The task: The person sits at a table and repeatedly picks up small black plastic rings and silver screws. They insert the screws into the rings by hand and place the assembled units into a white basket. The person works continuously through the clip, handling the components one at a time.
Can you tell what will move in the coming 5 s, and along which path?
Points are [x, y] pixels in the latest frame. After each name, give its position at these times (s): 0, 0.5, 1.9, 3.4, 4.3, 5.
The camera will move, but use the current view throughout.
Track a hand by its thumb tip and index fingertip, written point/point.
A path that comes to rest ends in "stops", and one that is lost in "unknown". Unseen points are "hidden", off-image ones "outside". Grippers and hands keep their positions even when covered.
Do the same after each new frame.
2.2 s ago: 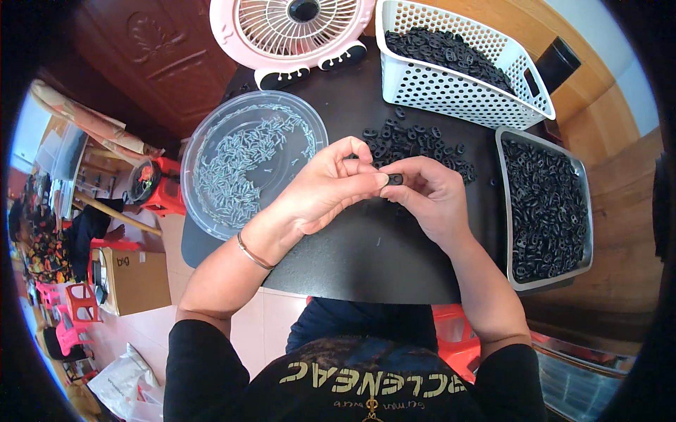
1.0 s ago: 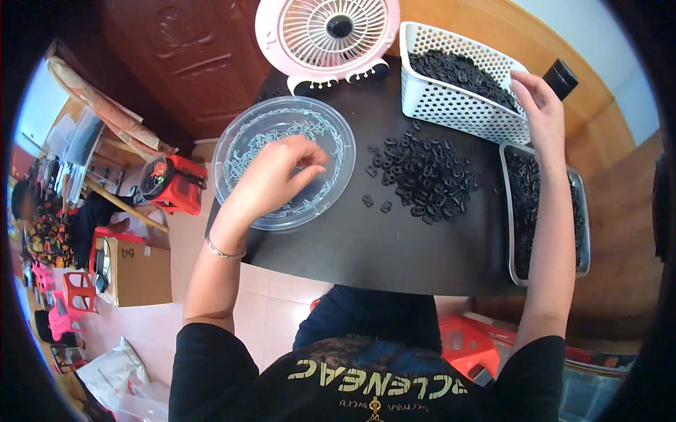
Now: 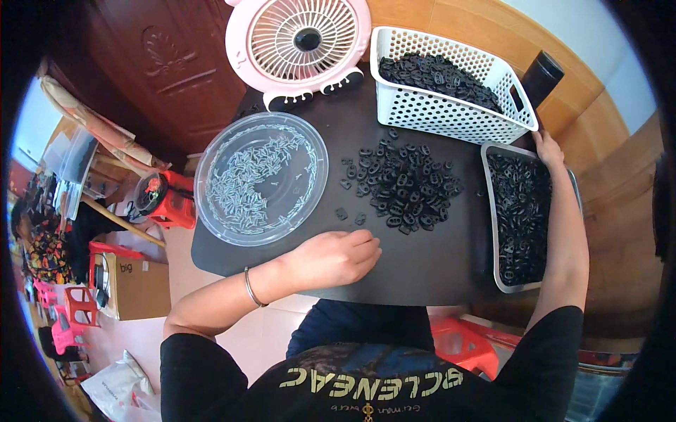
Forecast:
black plastic oval ring: hidden hidden hidden [444, 192] [405, 176] [407, 179]
small silver screw: hidden hidden [391, 165] [397, 171] [398, 172] [402, 177]
left hand: [357, 265]/[378, 250] [384, 219]/[400, 209] [386, 163]/[391, 156] [390, 166]/[392, 167] [388, 168]/[392, 176] [393, 176]/[395, 179]
right hand: [536, 131]/[545, 132] [520, 155]/[515, 153] [554, 133]/[555, 136] [446, 195]/[438, 185] [411, 183]/[409, 170] [411, 184]/[413, 174]

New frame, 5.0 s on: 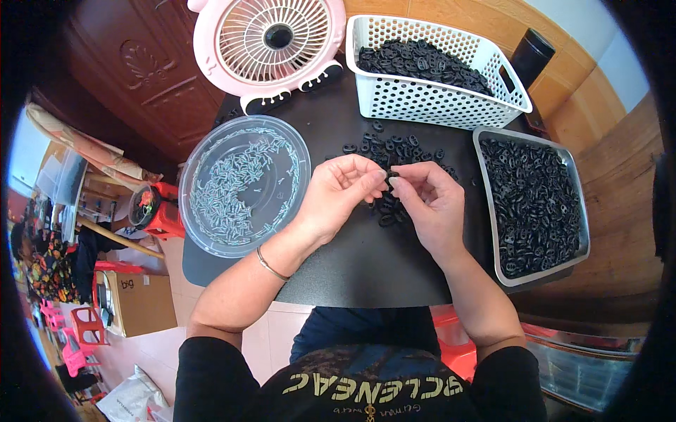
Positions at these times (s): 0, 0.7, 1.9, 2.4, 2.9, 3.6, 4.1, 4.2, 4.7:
black plastic oval ring: [391, 175] [392, 174] [395, 165] [403, 165] [406, 160] [388, 161] [386, 171] stops
black plastic oval insert: hidden hidden hidden hidden [349, 185] [350, 163] [366, 163] [368, 167] [369, 169]
small silver screw: [386, 174] [384, 174] [390, 169] [396, 169] [399, 164] [380, 165] [379, 172] stops
left hand: [375, 174]/[378, 176] [376, 173]/[376, 179] [262, 362]/[250, 359] unknown
right hand: [396, 181]/[396, 170] [397, 181]/[395, 170] [402, 173]/[399, 166] [404, 172]/[402, 166] [408, 166]/[408, 162] [390, 167]/[390, 161] [390, 175]/[388, 169] stops

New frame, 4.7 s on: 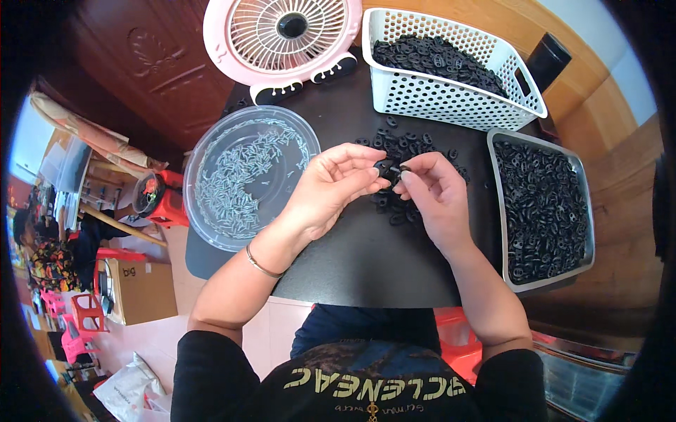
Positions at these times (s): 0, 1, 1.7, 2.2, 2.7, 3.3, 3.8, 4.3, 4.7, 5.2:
black plastic oval ring: [405, 169] [406, 171] [403, 172] [401, 170] [400, 172] [399, 173] [398, 174] [397, 177] [391, 174] [392, 187]
black plastic oval insert: [382, 167] [376, 169] [379, 167] [384, 165] [388, 171] [388, 172] [387, 174] [388, 177] [387, 173] [390, 186]
left hand: [374, 173]/[381, 157] [375, 172]/[374, 161] [374, 170]/[378, 156] [378, 174]/[385, 152] [380, 179]/[387, 156] [384, 181]/[389, 158] [381, 182]/[389, 162] [383, 186]/[389, 168] [380, 176]/[389, 160] [379, 180]/[380, 159]
right hand: [405, 177]/[403, 169] [406, 177]/[407, 170] [403, 179]/[405, 170] [404, 177]/[406, 169] [401, 181]/[405, 173] [400, 182]/[404, 174] [400, 182]/[404, 176] [398, 186]/[403, 180] [392, 187]/[396, 171] [380, 208]/[381, 173]

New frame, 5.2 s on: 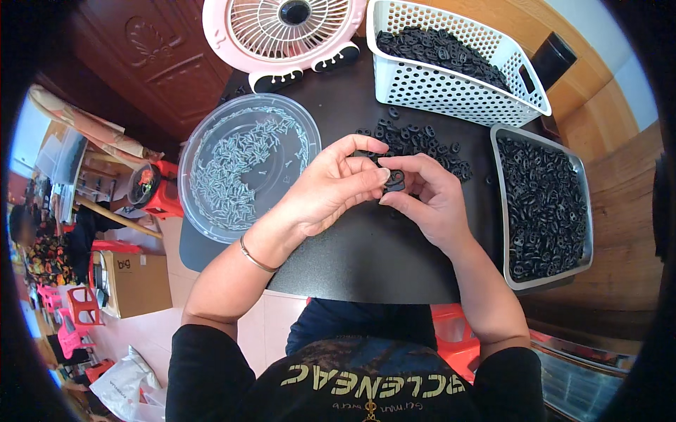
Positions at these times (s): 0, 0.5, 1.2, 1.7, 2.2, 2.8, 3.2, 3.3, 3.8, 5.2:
left hand: [382, 172]/[383, 150] [384, 177]/[384, 153] [380, 176]/[378, 152] [395, 201]/[395, 173] [385, 174]/[389, 174] [382, 173]/[387, 174] [383, 177]/[386, 180] [384, 178]/[386, 180] [349, 136]/[355, 129] [278, 146]/[277, 143]
right hand: [383, 201]/[384, 164] [381, 203]/[384, 173] [382, 199]/[382, 170] [388, 194]/[388, 174] [402, 185]/[391, 165] [387, 193]/[391, 160] [388, 193]/[390, 164] [389, 193]/[389, 165] [426, 69]/[433, 49] [379, 173]/[376, 165]

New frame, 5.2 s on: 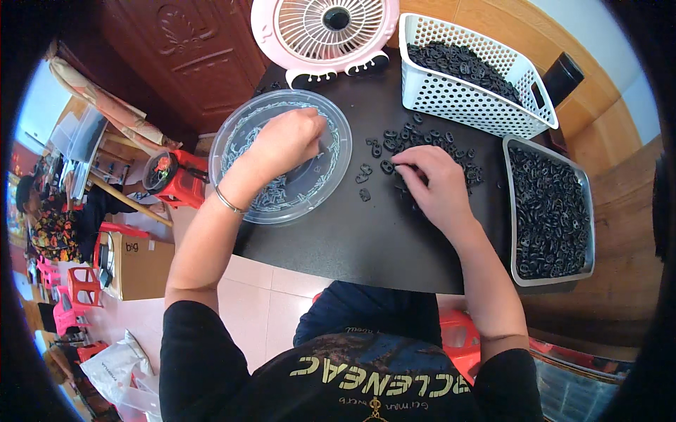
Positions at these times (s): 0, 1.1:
black plastic oval ring: [389, 167] [420, 149]
left hand: [312, 138]/[311, 135] [394, 146]/[397, 137]
right hand: [404, 169]/[402, 162] [424, 155]/[419, 146]

